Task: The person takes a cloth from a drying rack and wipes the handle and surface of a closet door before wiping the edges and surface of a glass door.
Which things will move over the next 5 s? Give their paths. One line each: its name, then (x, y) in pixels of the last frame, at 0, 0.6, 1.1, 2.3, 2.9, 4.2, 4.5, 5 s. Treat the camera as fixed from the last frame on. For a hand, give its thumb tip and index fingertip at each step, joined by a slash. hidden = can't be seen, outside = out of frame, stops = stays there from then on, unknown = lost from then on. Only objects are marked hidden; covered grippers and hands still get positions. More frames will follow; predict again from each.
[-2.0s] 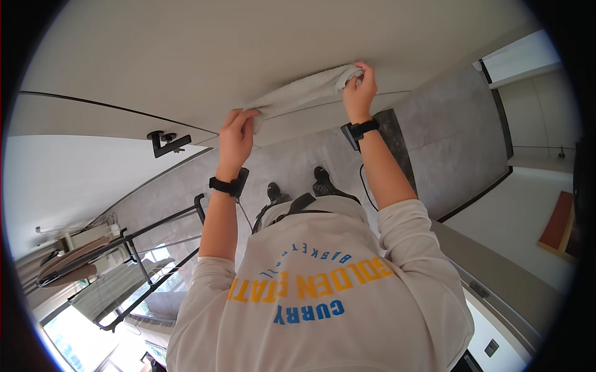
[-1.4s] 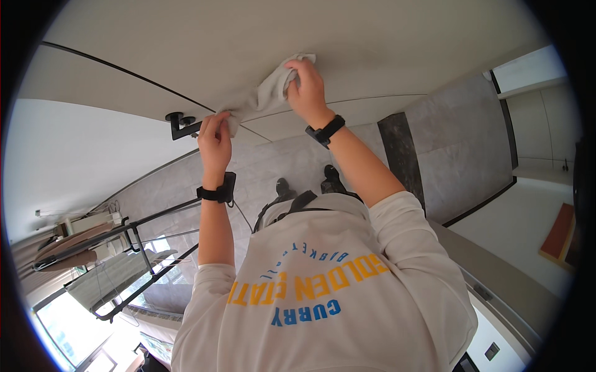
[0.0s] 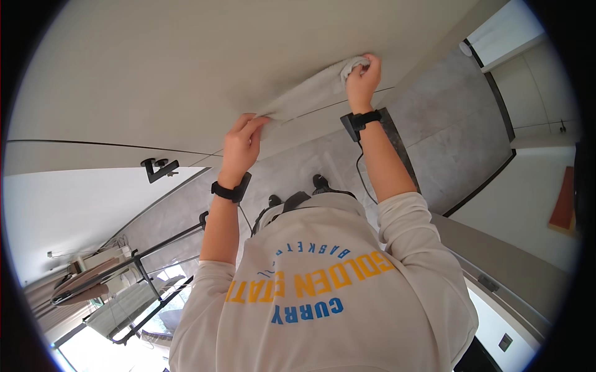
light gray cloth: (312, 91) (207, 103) (164, 141) (150, 179) (204, 148) (208, 145) (214, 137) (199, 146)
left hand: (258, 126)/(266, 121) (156, 145)/(150, 133) (135, 164)/(126, 155) (134, 204)/(130, 201) (176, 179)/(173, 174) (178, 158)/(163, 146) (172, 159)/(166, 150) (170, 182)/(166, 176)
right hand: (360, 61)/(363, 51) (256, 82)/(255, 65) (187, 122)/(173, 112) (160, 150)/(151, 147) (238, 116)/(229, 110) (247, 119)/(240, 110) (240, 130)/(239, 106) (224, 130)/(236, 124)

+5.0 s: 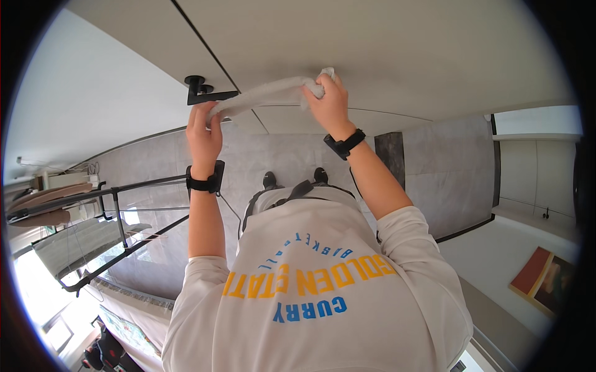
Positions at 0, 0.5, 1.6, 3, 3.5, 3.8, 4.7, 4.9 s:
light gray cloth: (269, 89) (254, 94) (316, 81) (263, 57) (386, 65) (383, 75) (234, 49) (265, 32)
left hand: (212, 113)/(213, 103) (223, 111)/(221, 108) (308, 92)/(307, 79) (224, 70)/(224, 53) (347, 73)/(355, 57) (340, 81)/(354, 68) (209, 69)/(187, 50) (236, 52)/(210, 27)
right hand: (301, 87)/(316, 86) (286, 79)/(298, 92) (328, 85)/(339, 84) (303, 72)/(305, 60) (409, 78)/(416, 72) (408, 80)/(418, 79) (273, 60)/(273, 45) (313, 52)/(314, 32)

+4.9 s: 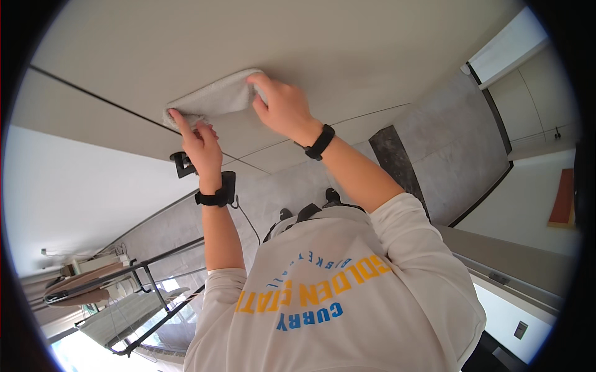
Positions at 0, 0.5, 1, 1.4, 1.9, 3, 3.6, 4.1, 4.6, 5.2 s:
light gray cloth: (214, 98) (344, 50) (383, 57) (360, 55) (229, 80) (338, 74) (316, 102) (335, 72) (316, 103) (211, 103)
left hand: (199, 123)/(171, 110) (322, 76)/(305, 40) (379, 85)/(358, 51) (339, 80)/(325, 50) (204, 108)/(178, 94) (312, 88)/(304, 85) (295, 113)/(288, 113) (304, 83)/(293, 73) (293, 113)/(286, 108) (187, 125)/(179, 123)
right hand: (260, 98)/(252, 82) (373, 62)/(378, 50) (394, 65)/(406, 57) (378, 58)/(397, 47) (258, 78)/(266, 57) (375, 70)/(374, 62) (342, 101)/(346, 93) (369, 70)/(374, 63) (343, 100)/(347, 93) (234, 89)/(247, 73)

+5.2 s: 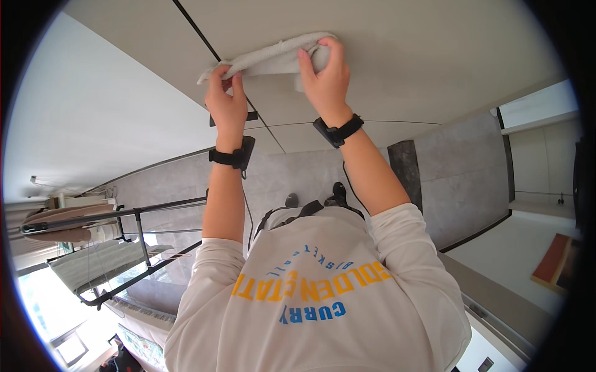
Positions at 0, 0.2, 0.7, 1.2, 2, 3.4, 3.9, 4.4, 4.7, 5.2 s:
light gray cloth: (272, 59) (277, 70) (310, 98) (302, 106) (241, 82) (227, 109) (287, 111) (384, 99) (348, 103) (261, 131)
left hand: (237, 74)/(228, 69) (249, 80)/(242, 77) (292, 99)/(287, 98) (283, 116)/(275, 114) (223, 88)/(215, 86) (210, 129)/(202, 128) (280, 122)/(272, 117) (364, 111)/(363, 100) (326, 108)/(320, 101) (250, 151)/(245, 148)
right hand: (302, 53)/(320, 42) (304, 64)/(318, 52) (334, 95)/(340, 87) (329, 106)/(338, 94) (274, 87)/(270, 72) (261, 100)/(249, 85) (321, 120)/(310, 105) (410, 111)/(415, 100) (374, 110)/(381, 101) (287, 123)/(282, 111)

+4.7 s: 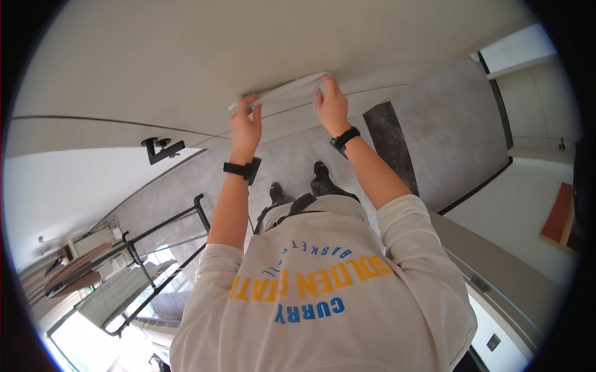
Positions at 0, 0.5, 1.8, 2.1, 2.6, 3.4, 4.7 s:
light gray cloth: (284, 92) (206, 146) (357, 49) (329, 75) (250, 114) (198, 146) (174, 152)
left hand: (260, 105)/(253, 100) (200, 168)/(196, 166) (331, 66)/(329, 52) (306, 85)/(309, 75) (229, 129)/(225, 121) (192, 175)/(187, 168) (159, 161)/(155, 161)
right hand: (318, 91)/(322, 78) (231, 129)/(221, 119) (392, 53)/(402, 41) (351, 82)/(365, 71) (275, 112)/(285, 96) (208, 127)/(200, 109) (202, 146)/(187, 142)

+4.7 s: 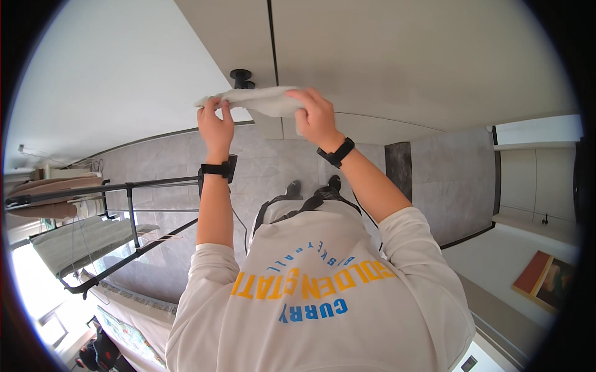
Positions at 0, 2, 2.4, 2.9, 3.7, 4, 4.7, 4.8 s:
light gray cloth: (259, 100) (259, 101) (267, 108) (271, 95) (263, 103) (248, 102) (263, 95) (269, 95)
left hand: (227, 103)/(222, 101) (237, 91)/(226, 91) (257, 105)/(241, 96) (272, 102)/(266, 88) (244, 107)/(229, 110) (219, 99)/(206, 109) (254, 94)/(244, 83) (261, 94)/(253, 82)
right hand: (301, 107)/(290, 95) (285, 105)/(278, 95) (290, 105)/(279, 95) (300, 106)/(295, 96) (305, 100)/(312, 95) (276, 90)/(278, 86) (281, 101)/(278, 86) (286, 102)/(284, 88)

